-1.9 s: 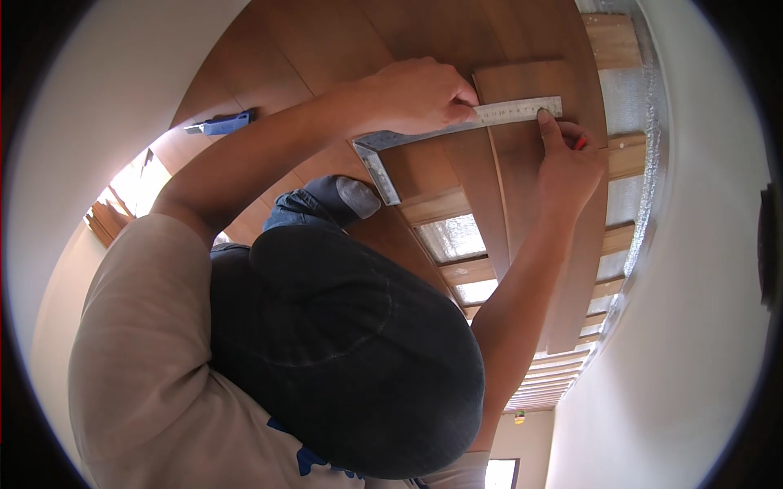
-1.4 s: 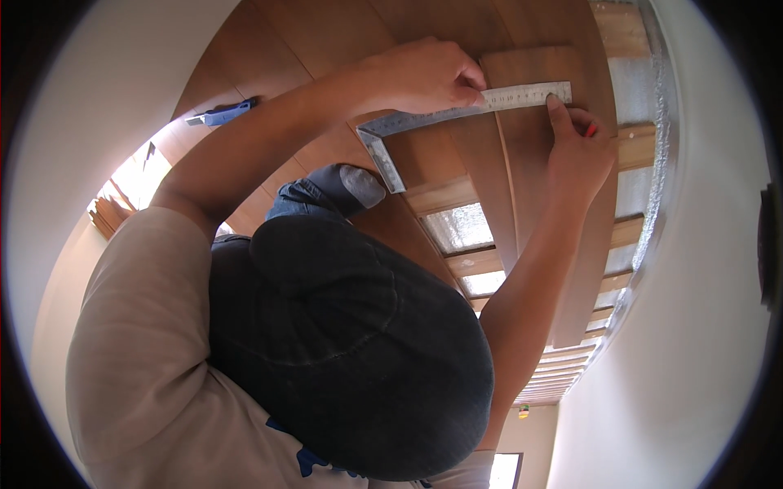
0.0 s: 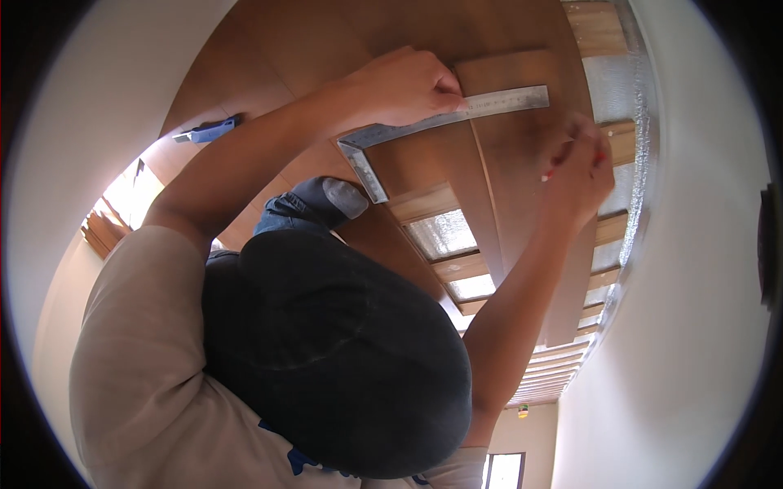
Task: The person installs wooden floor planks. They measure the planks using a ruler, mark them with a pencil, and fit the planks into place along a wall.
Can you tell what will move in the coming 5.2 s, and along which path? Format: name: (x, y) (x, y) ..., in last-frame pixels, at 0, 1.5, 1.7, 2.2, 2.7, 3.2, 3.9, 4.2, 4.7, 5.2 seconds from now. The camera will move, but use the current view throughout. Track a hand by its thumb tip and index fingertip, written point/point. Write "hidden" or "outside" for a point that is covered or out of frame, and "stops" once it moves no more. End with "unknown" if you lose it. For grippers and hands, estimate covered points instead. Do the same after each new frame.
metal L-shaped square ruler: (450, 114) (448, 112) (449, 116) (363, 71) (319, 51) (424, 67) (516, 330) (548, 303) (569, 285) (573, 280)
red pencil: (575, 159) (565, 135) (569, 149) (522, 281) hidden hidden (487, 317) (516, 313) (546, 286) (545, 285)
brown wooden floor plank: (524, 183) (524, 183) (524, 183) (518, 172) (499, 195) (449, 195) (476, 262) stops
left hand: (464, 106)/(453, 100) (459, 104)/(449, 101) (462, 107)/(452, 103) (385, 57)/(383, 66) (323, 31)/(318, 45) (406, 58)/(408, 63) (604, 306)/(617, 310) (596, 270)/(608, 270) (593, 275)/(611, 270) (586, 277)/(605, 273)
right hand: (587, 120)/(565, 120) (558, 130)/(561, 122) (566, 142)/(570, 135) (507, 278)/(552, 266) (487, 266)/(540, 240) (432, 208)/(460, 172) (495, 313)/(501, 318) (522, 312)/(531, 312) (550, 284)/(555, 289) (547, 282)/(557, 287)

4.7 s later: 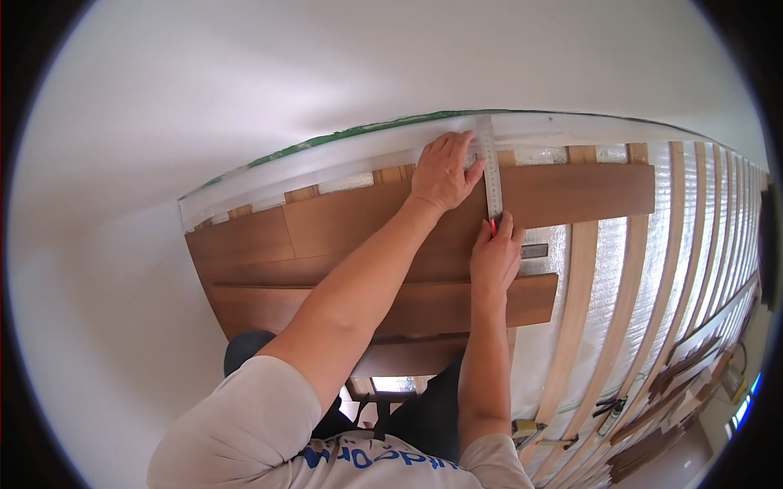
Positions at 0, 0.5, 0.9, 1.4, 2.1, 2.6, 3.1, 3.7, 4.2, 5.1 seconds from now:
metal L-shaped square ruler: (493, 196) (490, 189) (489, 193) (488, 191) (489, 193) (489, 193) (490, 193) (490, 193) (493, 199) (541, 330)
red pencil: (492, 227) (490, 229) (484, 241) (484, 241) (485, 241) (487, 242) (486, 240) (487, 241) (496, 235) (521, 359)
brown wooden floor plank: (404, 309) (404, 309) (404, 309) (404, 309) (404, 309) (404, 309) (404, 309) (404, 309) (404, 309) (397, 286)
left hand: (481, 160)/(472, 133) (487, 169)/(484, 139) (484, 172)/(484, 144) (478, 164)/(484, 144) (480, 168)/(484, 144) (483, 169)/(484, 143) (481, 168)/(484, 143) (481, 166)/(485, 144) (482, 162)/(486, 141) (468, 306)/(504, 273)
right hand: (489, 222)/(507, 212) (487, 226)/(503, 210) (485, 237)/(498, 221) (485, 235)/(498, 221) (485, 237)/(498, 222) (486, 237)/(499, 222) (486, 237)/(499, 222) (486, 235)/(499, 222) (494, 236)/(511, 227) (517, 359)/(538, 346)

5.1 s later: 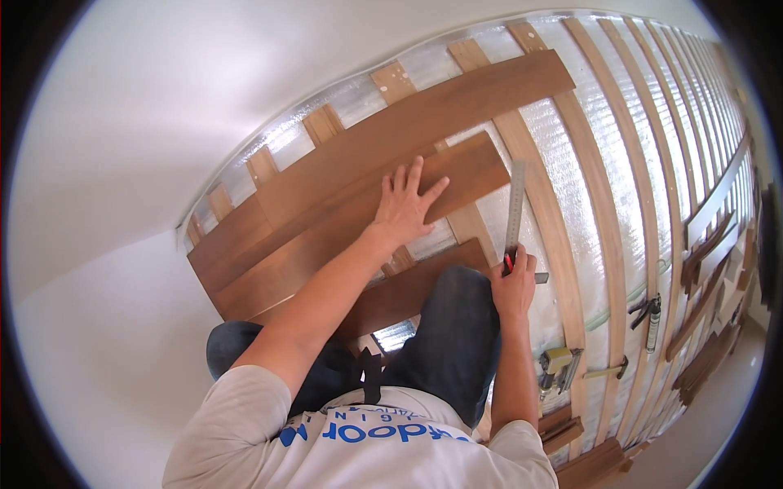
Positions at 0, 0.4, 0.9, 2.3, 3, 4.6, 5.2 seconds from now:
metal L-shaped square ruler: (514, 226) (487, 189) (486, 166) (483, 165) (483, 159) (485, 161) (482, 154)
red pencil: (508, 263) (499, 220) (502, 200) (499, 198) (511, 185) (479, 93) (471, 96)
brown wooden floor plank: (361, 226) (339, 206) (364, 168) stops
left hand: (432, 226)/(447, 181) (439, 174)/(438, 137) (448, 155)/(465, 138) (442, 159)/(461, 135) (443, 160)/(462, 134) (445, 157)/(462, 136) (448, 156)/(464, 136)
right hand: (503, 264)/(519, 244) (500, 225)/(506, 204) (500, 202)/(507, 185) (494, 195)/(501, 181) (503, 181)/(508, 169) (471, 90)/(473, 92) (464, 93)/(466, 97)

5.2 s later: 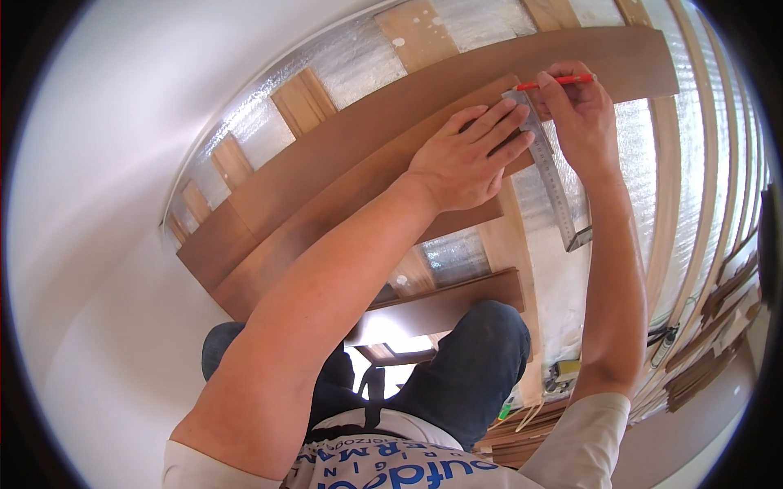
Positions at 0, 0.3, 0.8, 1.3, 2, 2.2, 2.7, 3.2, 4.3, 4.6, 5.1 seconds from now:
metal L-shaped square ruler: (551, 174) (549, 175) (540, 161) (587, 245) hidden hidden hidden hidden hidden hidden hidden
red pencil: (553, 82) (549, 81) (580, 173) (610, 279) (422, 60) (410, 46) (397, 42) (422, 32) (284, 240) (300, 226) hidden
brown wooden floor plank: (367, 186) (367, 186) (367, 186) (321, 231) (283, 288) (231, 299) stops
brown wooden floor plank: (453, 79) (453, 79) (453, 79) (453, 79) (426, 103) (421, 99) (421, 108) (417, 96) (295, 281) (301, 275) (350, 258)
left hand: (499, 163)/(528, 138) (499, 163)/(528, 137) (496, 154)/(523, 127) (322, 261)/(303, 210) (342, 282)/(331, 246) (337, 284)/(328, 249) (339, 285)/(331, 250) (343, 278)/(335, 241) (232, 313)/(232, 301) (248, 302)/(239, 297) (248, 305)/(243, 299)
right hand: (545, 76)/(543, 79) (541, 75)/(544, 78) (560, 182)/(572, 156) (584, 280)/(600, 267) (445, 131)/(412, 74) (452, 132)/(411, 66) (466, 120)/(413, 66) (439, 93)/(434, 62) (300, 266)/(299, 251) (318, 248)/(303, 239) (525, 211)/(543, 203)

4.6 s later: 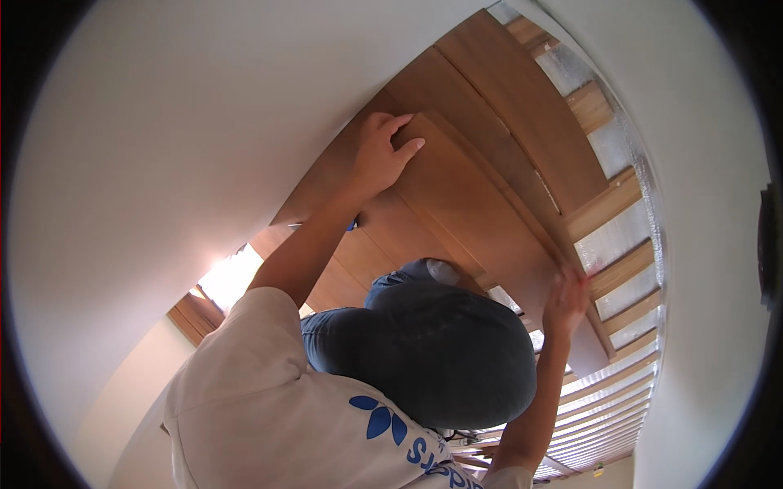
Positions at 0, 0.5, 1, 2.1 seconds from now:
brown wooden floor plank: (502, 232) (496, 243) (500, 243) (511, 255)
left hand: (422, 144)/(409, 116) (415, 144)/(405, 121) (415, 143)/(401, 121) (410, 140)/(392, 117)
right hand: (560, 277)/(568, 265) (562, 350)/(558, 349) (561, 347)/(560, 344) (555, 351)/(556, 344)

